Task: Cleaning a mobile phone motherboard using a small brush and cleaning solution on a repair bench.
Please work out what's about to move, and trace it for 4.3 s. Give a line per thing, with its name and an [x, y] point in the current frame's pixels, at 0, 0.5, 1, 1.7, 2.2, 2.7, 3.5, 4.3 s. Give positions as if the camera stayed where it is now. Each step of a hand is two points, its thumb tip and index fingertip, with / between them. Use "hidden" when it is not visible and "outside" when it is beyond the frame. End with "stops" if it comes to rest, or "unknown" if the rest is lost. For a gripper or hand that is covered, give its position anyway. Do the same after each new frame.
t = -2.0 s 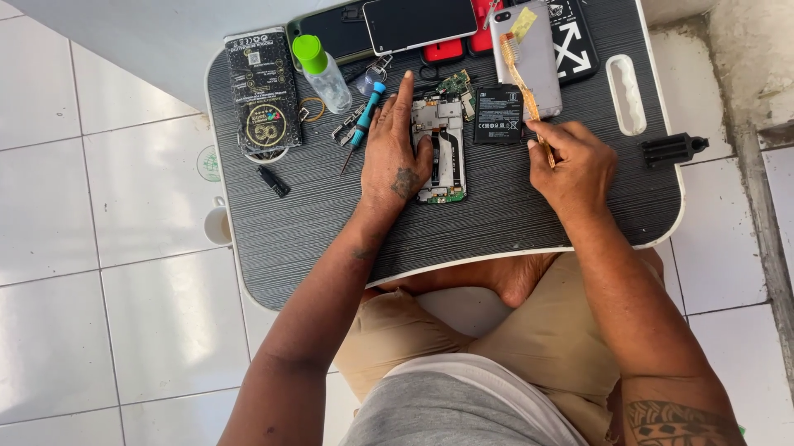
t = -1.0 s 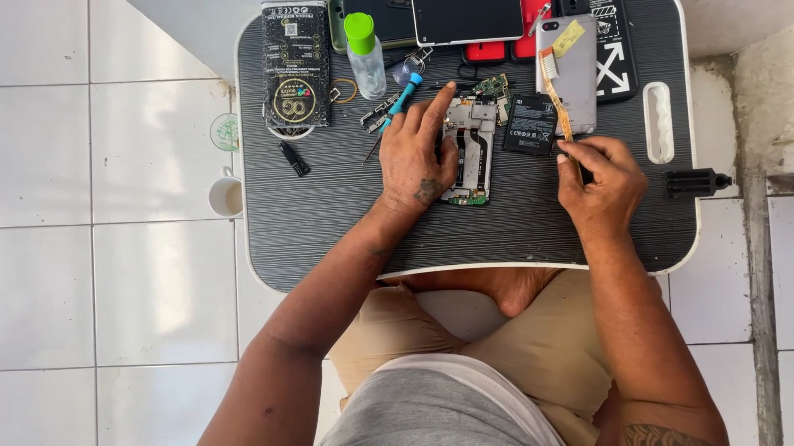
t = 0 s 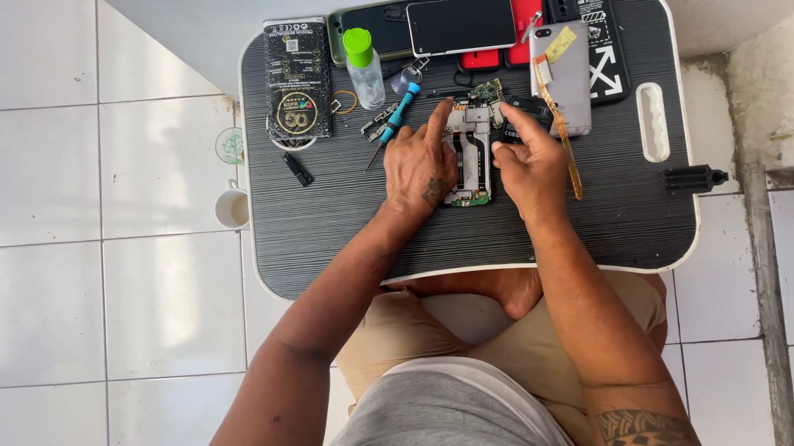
opened phone chassis: [470, 154] [469, 154] [497, 121] [497, 96] [480, 101] [469, 89] [462, 86] [460, 83]
left hand: [443, 146]/[449, 95] [443, 146]/[449, 97] [445, 135]/[441, 94] [457, 137]/[437, 79] [458, 142]/[442, 75] [454, 129]/[423, 69] [448, 127]/[433, 84] [446, 122]/[430, 75]
right hand: [499, 147]/[506, 104] [485, 160]/[498, 112] [511, 135]/[535, 92] [508, 115]/[528, 79] [500, 118]/[509, 82] [509, 121]/[512, 80] [502, 125]/[502, 104] [469, 132]/[463, 125]

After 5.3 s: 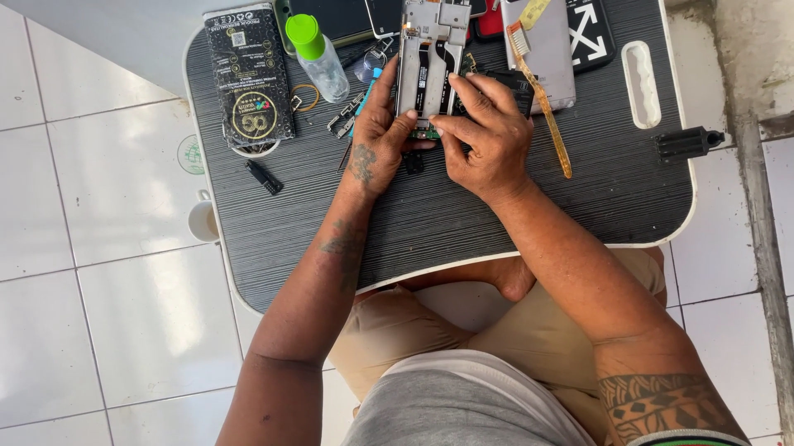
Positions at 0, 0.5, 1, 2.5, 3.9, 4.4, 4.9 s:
left hand: [415, 111]/[397, 57] [415, 110]/[395, 56] [417, 111]/[395, 56] [411, 104]/[391, 53] [414, 101]/[390, 51] [414, 100]/[389, 50] [410, 100]/[382, 48]
right hand: [442, 116]/[434, 116] [439, 120]/[435, 114] [440, 112]/[436, 113] [441, 115]/[440, 112] [445, 116]/[441, 118] [456, 115]/[445, 119] [464, 111]/[446, 103]

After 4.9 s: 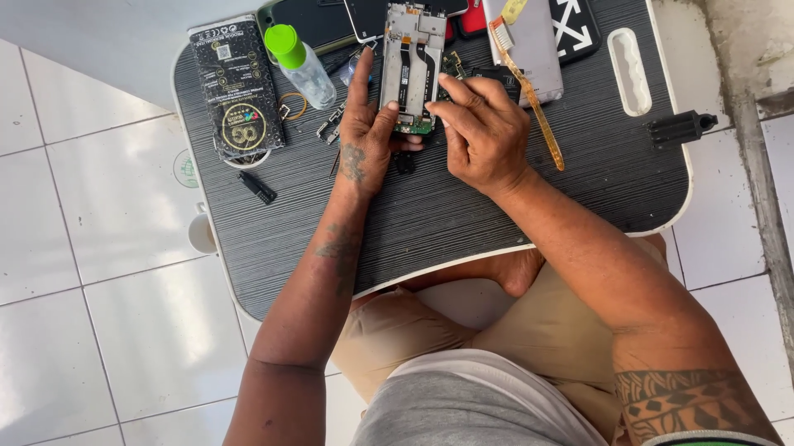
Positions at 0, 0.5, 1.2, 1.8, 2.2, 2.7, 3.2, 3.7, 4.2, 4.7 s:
orange toothbrush: [531, 95] [531, 95] [526, 90] [531, 89] [484, 144] [459, 150] [461, 137] [470, 125] [477, 125] [471, 131]
opened phone chassis: [412, 69] [408, 66] [405, 56] [399, 56] [395, 55] [392, 55] [389, 51] [393, 53] stops
left hand: [396, 103]/[366, 52] [397, 102]/[359, 52] [400, 103]/[367, 57] [397, 103]/[369, 60] [392, 100]/[368, 60] [386, 99]/[368, 62] stops
right hand: [449, 111]/[431, 105] [459, 107]/[429, 108] [512, 89]/[515, 70] [540, 108]/[525, 71] [486, 147]/[479, 118] [464, 152]/[451, 135] [468, 137]/[454, 125] [476, 126]/[463, 113] [485, 126]/[472, 114] [479, 131]/[464, 119]

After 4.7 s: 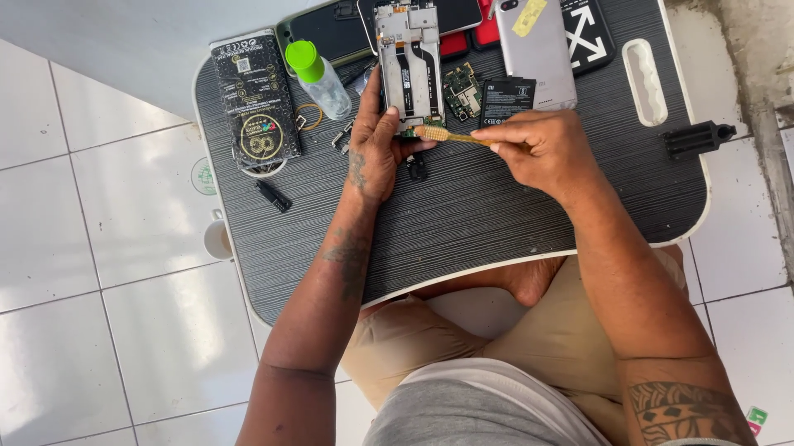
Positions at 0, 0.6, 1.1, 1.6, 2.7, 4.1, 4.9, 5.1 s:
orange toothbrush: [485, 142] [463, 156] [470, 151] [498, 144] [476, 117] [468, 106] [467, 114] [463, 99]
opened phone chassis: [411, 68] [408, 70] [409, 68] [410, 69] [421, 76] [431, 81] [426, 78] [425, 76]
left hand: [395, 110]/[377, 69] [394, 110]/[373, 67] [395, 110]/[374, 67] [396, 109]/[375, 67] [396, 114]/[386, 70] stops
right hand: [492, 143]/[478, 131] [471, 156]/[452, 145] [474, 152]/[459, 138] [505, 143]/[490, 131] [486, 118]/[473, 102] [470, 110]/[459, 91] [470, 121]/[456, 100] [471, 107]/[456, 82]

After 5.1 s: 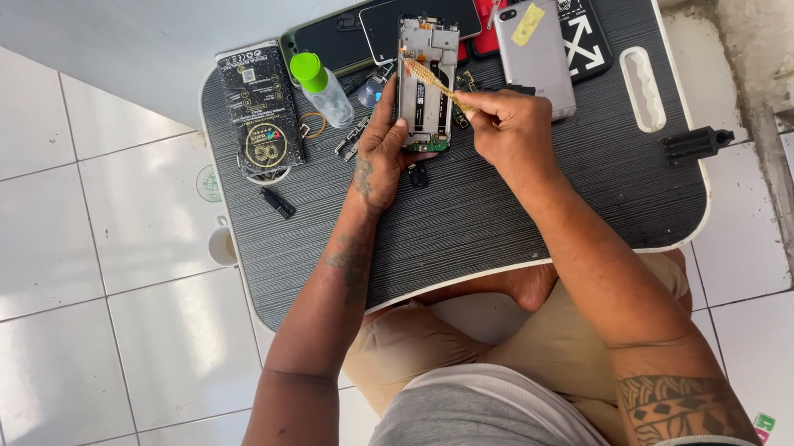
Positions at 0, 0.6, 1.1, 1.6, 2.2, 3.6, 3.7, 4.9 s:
orange toothbrush: [463, 107] [475, 140] [478, 132] [488, 126] [481, 140] [543, 115] stops
opened phone chassis: [426, 84] [421, 85] [423, 87] [425, 88] [422, 86] [426, 86] [427, 90] [459, 127]
left hand: [404, 121]/[392, 79] [389, 117]/[388, 82] [396, 117]/[391, 81] [395, 118]/[392, 82] [394, 116]/[389, 82] [400, 119]/[393, 80] [402, 120]/[395, 81] [426, 146]/[415, 85]
right hand: [471, 114]/[456, 90] [480, 145]/[465, 130] [485, 135]/[472, 119] [494, 130]/[480, 114] [484, 143]/[471, 127] [539, 125]/[539, 100] stops

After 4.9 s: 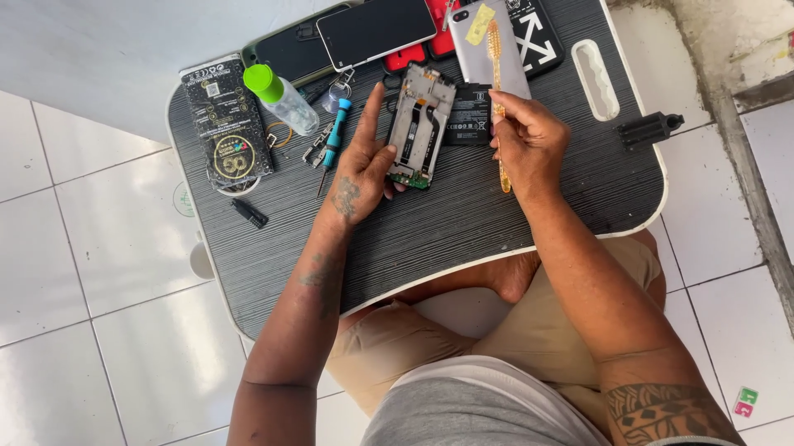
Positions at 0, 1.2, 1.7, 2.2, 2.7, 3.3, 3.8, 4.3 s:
opened phone chassis: [419, 126] [377, 102] [388, 113] [395, 121] stops
left hand: [388, 147]/[373, 88] [369, 132]/[356, 96] [385, 137]/[375, 110] [396, 144]/[379, 124] [424, 134]/[412, 102] [437, 123]/[424, 65] [441, 129]/[424, 69] [443, 134]/[424, 68]

